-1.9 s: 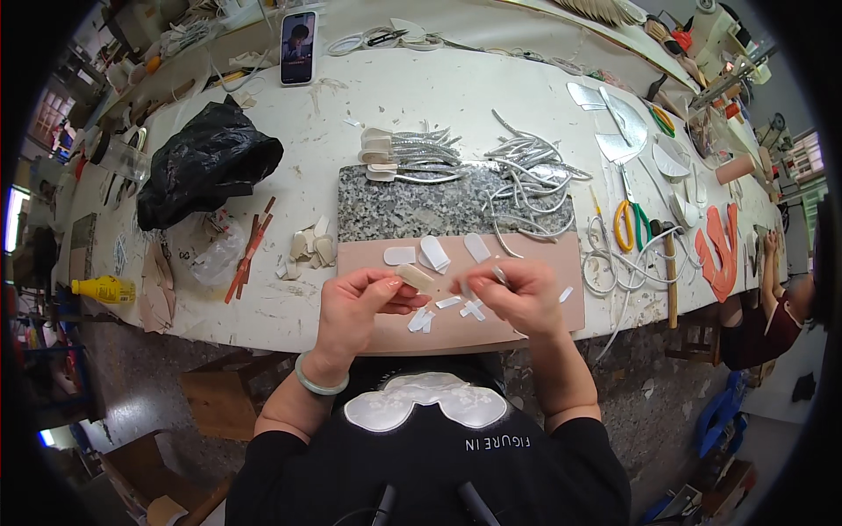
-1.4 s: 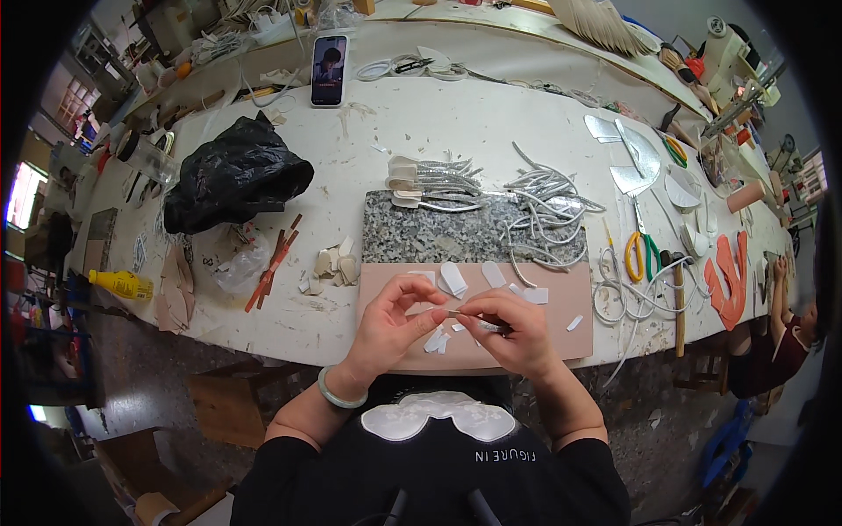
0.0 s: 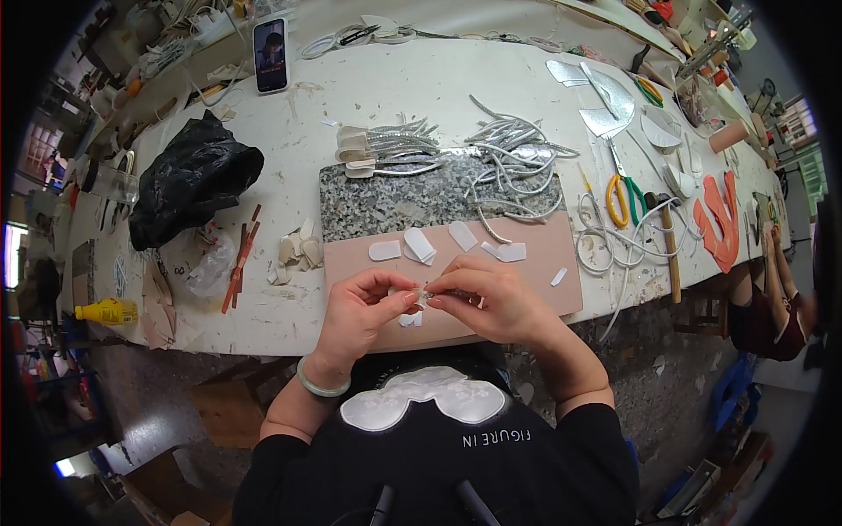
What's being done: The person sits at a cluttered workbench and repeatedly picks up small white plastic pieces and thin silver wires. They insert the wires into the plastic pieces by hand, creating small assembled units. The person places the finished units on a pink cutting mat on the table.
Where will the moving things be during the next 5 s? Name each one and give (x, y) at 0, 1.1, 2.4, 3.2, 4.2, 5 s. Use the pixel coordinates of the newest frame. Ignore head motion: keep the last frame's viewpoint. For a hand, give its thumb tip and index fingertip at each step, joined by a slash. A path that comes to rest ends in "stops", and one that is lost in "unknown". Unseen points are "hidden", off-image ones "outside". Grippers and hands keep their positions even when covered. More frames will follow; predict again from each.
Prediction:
beige oval tab: (409, 297) (406, 305) (409, 300) (359, 186) (369, 197) (369, 197)
silver cord: (441, 295) (445, 297) (430, 297) (395, 162) (404, 165) (404, 165)
white oval tab: (384, 250) (408, 282) (407, 294) (359, 183) (369, 195) (369, 195)
silver cord: hidden hidden hidden hidden (472, 234) (435, 238)
silver cord: hidden hidden hidden hidden (471, 250) (386, 298)
left hand: (408, 293)/(412, 284) (396, 284)/(407, 272) (401, 296)/(410, 275) (300, 255)/(286, 237) (428, 246)/(437, 215) (324, 249)/(317, 232)
right hand: (436, 306)/(431, 292) (438, 310)/(431, 291) (436, 303)/(433, 291) (407, 158)/(407, 144) (477, 239)/(482, 226) (432, 242)/(429, 225)

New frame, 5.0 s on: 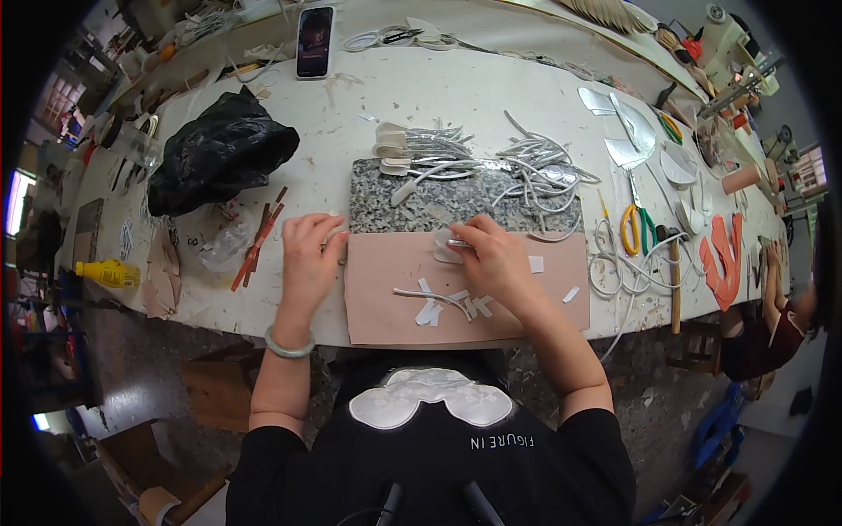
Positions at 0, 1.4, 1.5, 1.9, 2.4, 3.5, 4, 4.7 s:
beige oval tab: (337, 224) (400, 274) (401, 274) (409, 282) (411, 272) (415, 283) (419, 291) (422, 290)
silver cord: (458, 243) (417, 285) (417, 286) (426, 297) (463, 297) (437, 279) (439, 291) (441, 292)
left hand: (348, 240)/(343, 222) (392, 282)/(403, 274) (394, 285)/(402, 276) (401, 294)/(408, 282) (386, 279)/(396, 272) (406, 282)/(411, 265) (413, 290)/(415, 277) (415, 286)/(418, 275)
right hand: (455, 247)/(454, 230) (421, 287)/(408, 269) (425, 288)/(410, 271) (436, 292)/(419, 280) (436, 298)/(432, 274) (447, 296)/(439, 263) (449, 301)/(441, 289) (448, 303)/(440, 290)

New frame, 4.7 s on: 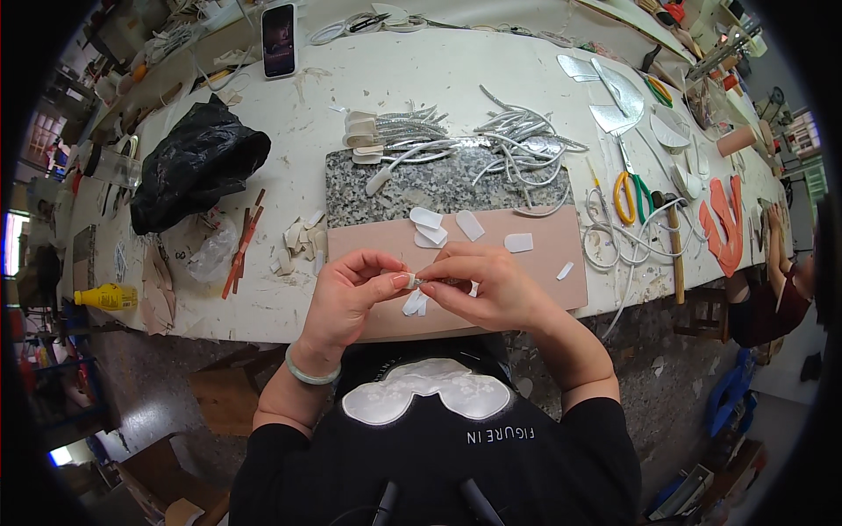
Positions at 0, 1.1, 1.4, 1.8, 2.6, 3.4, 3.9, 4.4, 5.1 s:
beige oval tab: (404, 280) (438, 274) (422, 287) (425, 289) (427, 290) (393, 262) (365, 151) (367, 157) hidden
silver cord: (424, 280) (468, 276) (474, 275) (474, 275) (471, 277) (415, 257) (398, 142) (404, 147) hidden
white oval tab: (425, 217) (432, 229) (425, 273) (425, 282) (428, 286) (392, 260) (363, 148) (367, 153) hidden
silver cord: (424, 285) (424, 285) (424, 285) (424, 285) (424, 285) (424, 285) (424, 285) (393, 288) (398, 278)
left hand: (397, 276)/(399, 265) (421, 244)/(429, 229) (411, 268)/(433, 258) (421, 281)/(439, 268) (427, 288)/(445, 277) (393, 265)/(401, 249) (296, 239)/(291, 227) (324, 270)/(311, 262) (375, 286)/(382, 280)
right hand: (430, 291)/(422, 279) (465, 286)/(464, 272) (456, 289)/(454, 276) (457, 289)/(455, 278) (454, 289)/(458, 280) (432, 256)/(430, 247) (398, 147)/(396, 137) (406, 291)/(415, 277) (397, 283)/(387, 269)

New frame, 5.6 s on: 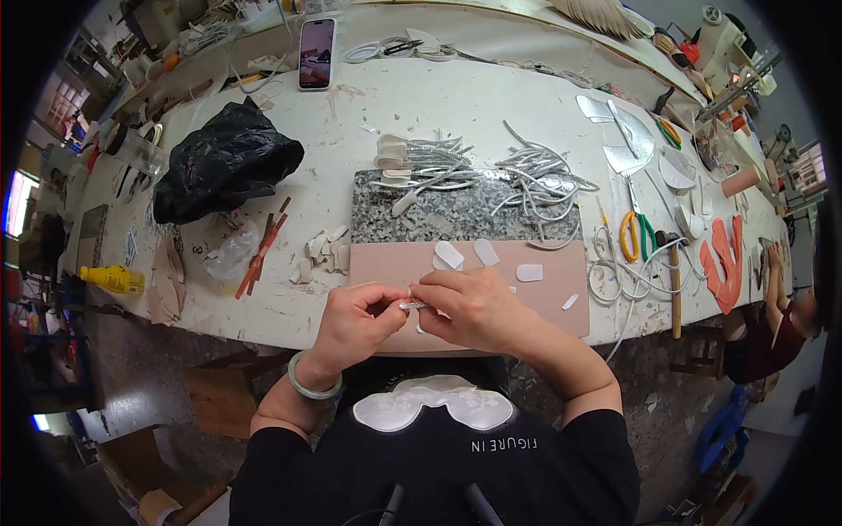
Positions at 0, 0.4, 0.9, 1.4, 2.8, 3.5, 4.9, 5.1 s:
silver cord: (417, 305) (475, 288) (433, 288) (451, 292) (441, 293) (441, 292) (492, 290) (484, 295)
beige oval tab: (403, 302) (408, 272) (411, 266) (409, 293) (411, 292) (412, 291) (470, 285) (457, 293)
white oval tab: (449, 254) (449, 254) (449, 254) (449, 254) (449, 254) (449, 254) (454, 255) (450, 273)
left hand: (403, 304)/(409, 297) (384, 281)/(394, 277) (397, 283)/(402, 278) (403, 302)/(411, 286) (413, 294)/(417, 281) (413, 292)/(416, 280) (446, 253)/(458, 240) (441, 268)/(451, 258)
right hand: (428, 302)/(419, 293) (452, 293)/(443, 270) (437, 282)/(430, 262) (440, 305)/(448, 284) (449, 304)/(440, 288) (450, 303)/(440, 290) (487, 301)/(482, 282) (479, 308)/(475, 286)

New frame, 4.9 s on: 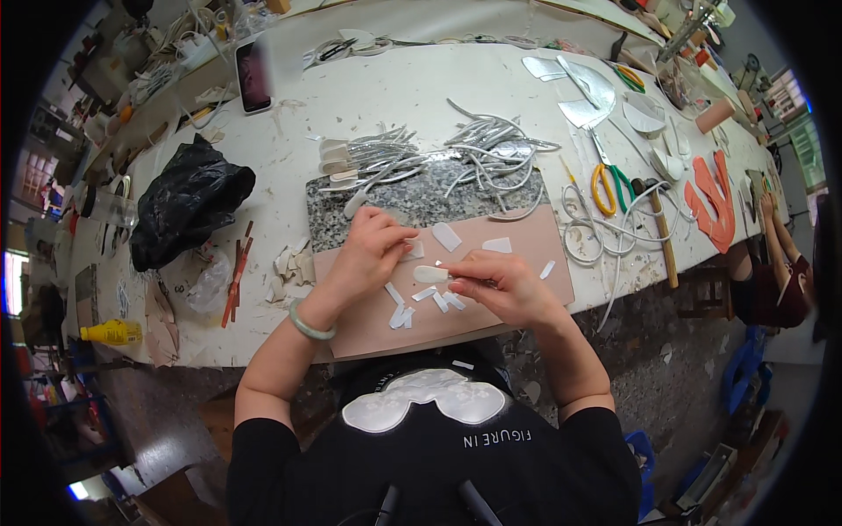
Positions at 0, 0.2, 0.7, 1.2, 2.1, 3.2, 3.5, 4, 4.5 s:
silver cord: (454, 275) (446, 282) (432, 284) (431, 286) (341, 195) (363, 173) stops
beige oval tab: (430, 274) (418, 284) (405, 290) (406, 291) (319, 209) (329, 185) stops
white oval tab: (414, 246) (411, 265) (406, 284) (405, 286) (319, 206) (330, 182) stops
beige oval tab: hidden hidden hidden hidden hidden (334, 257) (349, 267) (362, 270) (353, 270)
left hand: (407, 245)/(417, 229) (401, 262)/(411, 250) (390, 273)/(413, 270) (405, 290)/(415, 274) (292, 250)/(283, 222) (331, 262)/(333, 254) (342, 272)/(349, 267) (370, 282)/(377, 275) (336, 273)/(343, 272)
right hand: (452, 287)/(444, 268) (444, 295)/(437, 273) (437, 293)/(432, 277) (436, 295)/(432, 281) (359, 193)/(355, 191) (346, 269)/(338, 247) (361, 276)/(353, 262) (378, 288)/(377, 280) (417, 262)/(409, 265)

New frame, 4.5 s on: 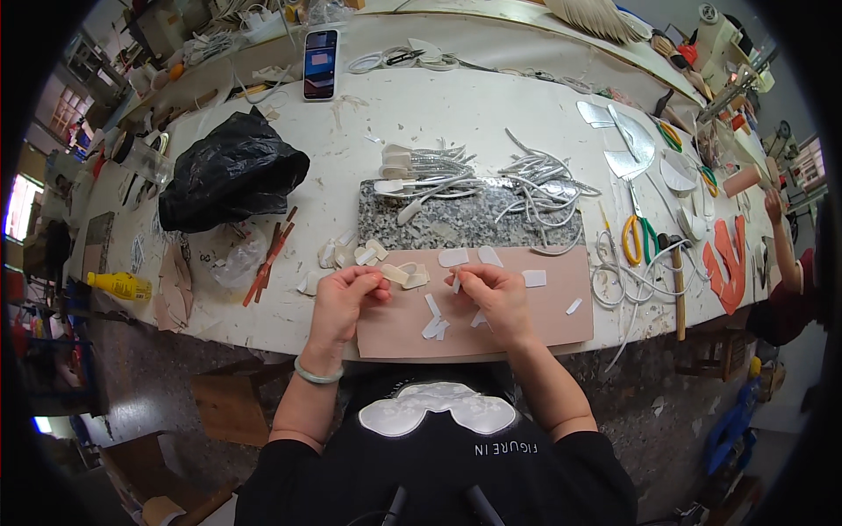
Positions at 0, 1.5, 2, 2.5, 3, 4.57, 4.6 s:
beige oval tab: (393, 275) (438, 288) (428, 280) (423, 278) (429, 283) (437, 299) (437, 299)
silver cord: hidden hidden (535, 227) (539, 229) (483, 259) (455, 298) (455, 298)
left hand: (377, 275)/(383, 275) (428, 292)/(431, 274) (424, 283)/(427, 259) (420, 294)/(418, 281) (422, 298)/(422, 284) (433, 303)/(436, 292) (433, 302)/(436, 292)
right hand: (458, 279)/(449, 280) (526, 230)/(530, 220) (536, 225)/(544, 221) (538, 224)/(546, 222) (493, 260)/(489, 245) (460, 304)/(456, 296) (459, 304)/(456, 296)

